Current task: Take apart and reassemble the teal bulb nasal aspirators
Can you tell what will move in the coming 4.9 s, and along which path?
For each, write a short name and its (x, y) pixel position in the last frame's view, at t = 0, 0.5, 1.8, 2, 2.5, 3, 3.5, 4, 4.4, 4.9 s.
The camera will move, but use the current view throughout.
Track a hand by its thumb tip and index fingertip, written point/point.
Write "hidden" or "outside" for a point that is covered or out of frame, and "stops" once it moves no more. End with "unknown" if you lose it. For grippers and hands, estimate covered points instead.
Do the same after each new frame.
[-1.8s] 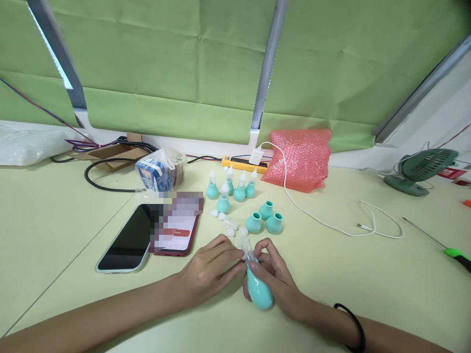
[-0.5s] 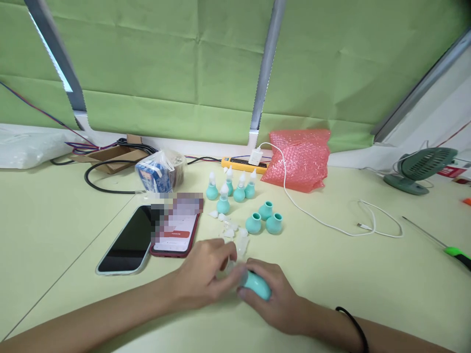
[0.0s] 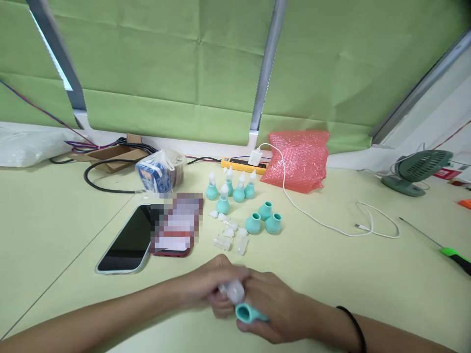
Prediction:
teal aspirator bulb: (249, 314) (295, 192) hidden hidden (279, 205) stops
teal aspirator bulb: (222, 206) (222, 206) (227, 188) (271, 243) (256, 284) (261, 283) (256, 288) (258, 274) (257, 280) (254, 279)
clear plastic aspirator chamber: (233, 291) (237, 257) (244, 249) (244, 249) (244, 249) (244, 249) (244, 249) hidden hidden hidden
clear plastic aspirator chamber: (224, 195) (224, 195) (243, 170) (270, 211) (243, 277) (245, 273) (242, 285) (248, 248) stops
left hand: (249, 269)/(222, 296) (235, 264)/(236, 257) (232, 273)/(230, 274) (231, 278)/(234, 272) (241, 251)/(221, 287) (244, 251)/(227, 279) (236, 243)/(237, 234) (243, 258)/(238, 256) (240, 254)/(245, 259) (237, 255)/(246, 253)
right hand: (242, 325)/(241, 321) (287, 189)/(286, 187) (236, 193)/(232, 179) (260, 245)/(254, 232) (256, 298)/(244, 301) (257, 291)/(245, 296) (256, 305)/(244, 309) (254, 265)/(254, 257) (252, 264)/(255, 250) (252, 260)/(254, 247)

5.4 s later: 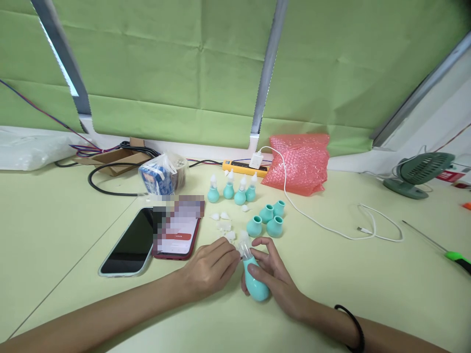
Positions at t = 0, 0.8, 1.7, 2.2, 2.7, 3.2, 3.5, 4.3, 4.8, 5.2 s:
teal aspirator bulb: (256, 281) (258, 280) (268, 305) (272, 241) stops
teal aspirator bulb: (240, 197) (240, 197) (240, 197) (240, 197) (240, 197) (240, 197) (240, 197) (235, 290) (242, 292) (239, 286)
teal aspirator bulb: (250, 193) (250, 193) (250, 193) (250, 193) (250, 193) (250, 193) (250, 193) (256, 293) (250, 326) (246, 325)
clear plastic aspirator chamber: (245, 252) (237, 270) (241, 266) (245, 258) (243, 260) (243, 263) (242, 267) (242, 261) stops
clear plastic aspirator chamber: (242, 186) (242, 186) (242, 186) (242, 186) (242, 186) hidden hidden (256, 276) (265, 281) (262, 277)
clear plastic aspirator chamber: (253, 182) (253, 182) (253, 182) (253, 182) (253, 182) hidden hidden hidden (273, 299) (271, 296)
left hand: (235, 259)/(241, 263) (228, 240)/(238, 238) (247, 259)/(231, 283) (238, 264)/(242, 257) (239, 266)/(243, 259) (236, 271)/(242, 263) (236, 275)/(242, 265) (257, 304)/(264, 295) (267, 315)/(255, 311) (263, 316)/(260, 309)
right hand: (252, 265)/(255, 251) (245, 285)/(241, 269) (259, 312)/(255, 298) (264, 241)/(266, 240) (266, 233)/(275, 237) (241, 186)/(241, 170) (241, 182)/(244, 183) (257, 271)/(258, 268) (268, 258)/(274, 288) (267, 248)/(276, 280)

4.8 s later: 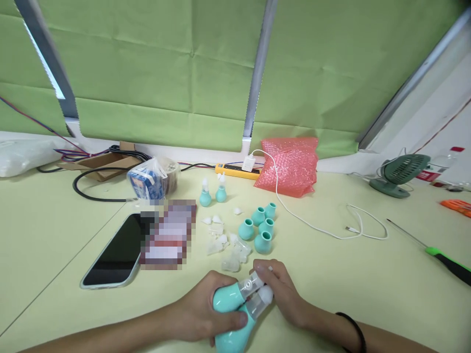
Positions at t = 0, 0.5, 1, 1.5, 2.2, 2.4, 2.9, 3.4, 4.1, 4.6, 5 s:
teal aspirator bulb: (228, 298) (225, 292) (224, 292) (221, 290) (218, 283) (228, 294) (233, 291) (229, 284) (220, 284) (226, 299) (223, 314)
teal aspirator bulb: (235, 332) (231, 332) (231, 330) (232, 328) (239, 303) (248, 316) (251, 300) (260, 302) (262, 301) (263, 300) (270, 304)
clear plastic aspirator chamber: (249, 285) (247, 281) (245, 280) (240, 274) (232, 259) (241, 270) (244, 265) (242, 265) (236, 272) (242, 285) (247, 293)
clear plastic aspirator chamber: (256, 304) (254, 301) (254, 302) (253, 299) (242, 267) (252, 282) (260, 274) (258, 265) (254, 270) (257, 273) (261, 278)
left hand: (251, 321)/(240, 317) (247, 321)/(245, 314) (245, 324)/(247, 308) (238, 330)/(245, 301) (244, 290)/(233, 280) (250, 305)/(231, 280) (243, 286)/(235, 282) (233, 267)/(231, 290) (225, 288)/(225, 293) (235, 300)/(233, 303) (249, 321)/(247, 329)
right hand: (254, 261)/(260, 292) (254, 252)/(263, 284) (251, 251)/(260, 274) (215, 229)/(233, 232) (246, 293)/(245, 278) (240, 293)/(241, 300) (243, 278)/(241, 282) (243, 267)/(244, 269) (240, 282)/(245, 272) (237, 298)/(245, 275) (241, 300)/(246, 297)

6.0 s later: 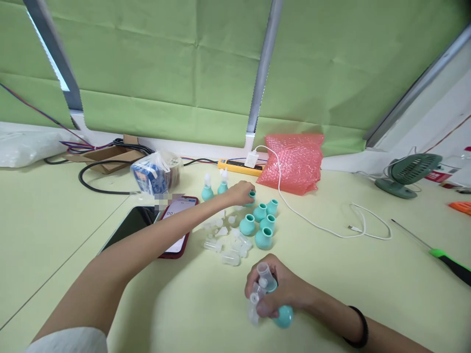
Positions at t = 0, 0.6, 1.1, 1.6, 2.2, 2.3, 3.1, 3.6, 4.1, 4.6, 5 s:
teal aspirator bulb: (280, 312) (272, 295) (271, 289) (271, 287) (271, 287) (271, 286) (269, 288) (270, 294) (269, 290) (270, 297) (271, 297)
clear plastic aspirator chamber: (255, 305) (250, 270) (247, 273) (250, 267) (248, 271) (248, 271) (247, 265) (247, 275) (245, 258) hidden hidden
clear plastic aspirator chamber: (266, 277) (266, 261) (266, 259) (267, 257) (268, 258) (266, 259) (266, 258) (264, 262) (265, 258) (261, 266) (258, 265)
left hand: (258, 195)/(255, 193) (257, 272)/(256, 270) (249, 267)/(252, 272) (246, 265)/(250, 273) (248, 262)/(252, 268) (247, 263)/(249, 270) (236, 260)/(240, 266) (224, 229)/(226, 236) (249, 256)/(254, 253) (237, 206)/(239, 202) (240, 208)/(244, 205)
right hand: (255, 315)/(249, 301) (250, 277)/(250, 270) (249, 280)/(250, 273) (249, 272)/(250, 270) (250, 276)/(251, 271) (248, 277)/(250, 271) (248, 269)/(252, 270) (246, 282)/(245, 273) (249, 274)/(252, 258) (258, 276)/(256, 268) (260, 254)/(249, 256)

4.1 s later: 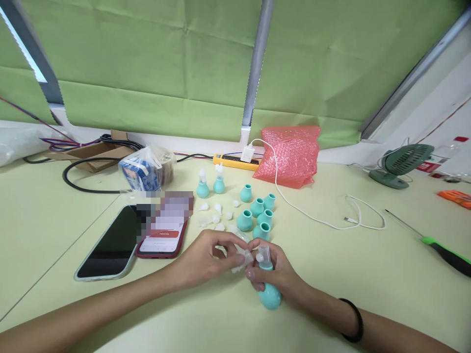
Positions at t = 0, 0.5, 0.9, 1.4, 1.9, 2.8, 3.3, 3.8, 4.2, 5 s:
teal aspirator bulb: (269, 292) (273, 303) (278, 306) (270, 295) (271, 293) (274, 292) (269, 320) (283, 325) (320, 216) (287, 217)
clear plastic aspirator chamber: (263, 258) (260, 266) (257, 265) (256, 254) (253, 251) (253, 260) (244, 288) (248, 297) (247, 271) (248, 250)
left hand: (247, 257)/(252, 253) (233, 202)/(235, 198) (237, 205)/(241, 201) (253, 260)/(260, 261) (244, 264)/(252, 261) (227, 226)/(229, 233) (269, 292)/(250, 300) (258, 261)/(238, 297) (249, 274)/(247, 268) (225, 192)/(226, 182)
right hand: (247, 277)/(250, 258) (257, 277)/(254, 269) (259, 254)/(246, 256) (259, 241)/(256, 258) (258, 243)/(253, 259) (258, 256)/(253, 277) (253, 269)/(254, 323) (274, 303)/(271, 337) (316, 209)/(307, 208) (279, 212)/(281, 207)

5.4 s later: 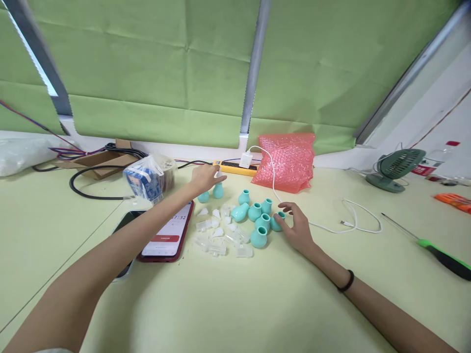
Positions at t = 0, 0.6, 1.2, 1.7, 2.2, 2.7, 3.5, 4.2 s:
teal aspirator bulb: (203, 195) (224, 247) (192, 260) (184, 259) (180, 279) (191, 251) (191, 251) hidden
teal aspirator bulb: (218, 191) (258, 235) (264, 294) (265, 280) (274, 278) (273, 274) (277, 269) (275, 278)
left hand: (226, 177)/(218, 173) (257, 185)/(244, 202) (253, 224)/(233, 232) (252, 223)/(234, 236) (260, 261)/(262, 255) (242, 253)/(255, 246) (247, 252)/(257, 244) (255, 257)/(249, 256)
right hand: (276, 215)/(279, 207) (292, 265)/(287, 228) (247, 266)/(246, 281) (249, 270)/(252, 279) (266, 266)/(259, 273) (263, 260)/(265, 273) (267, 269)/(269, 268) (267, 269)/(264, 273)

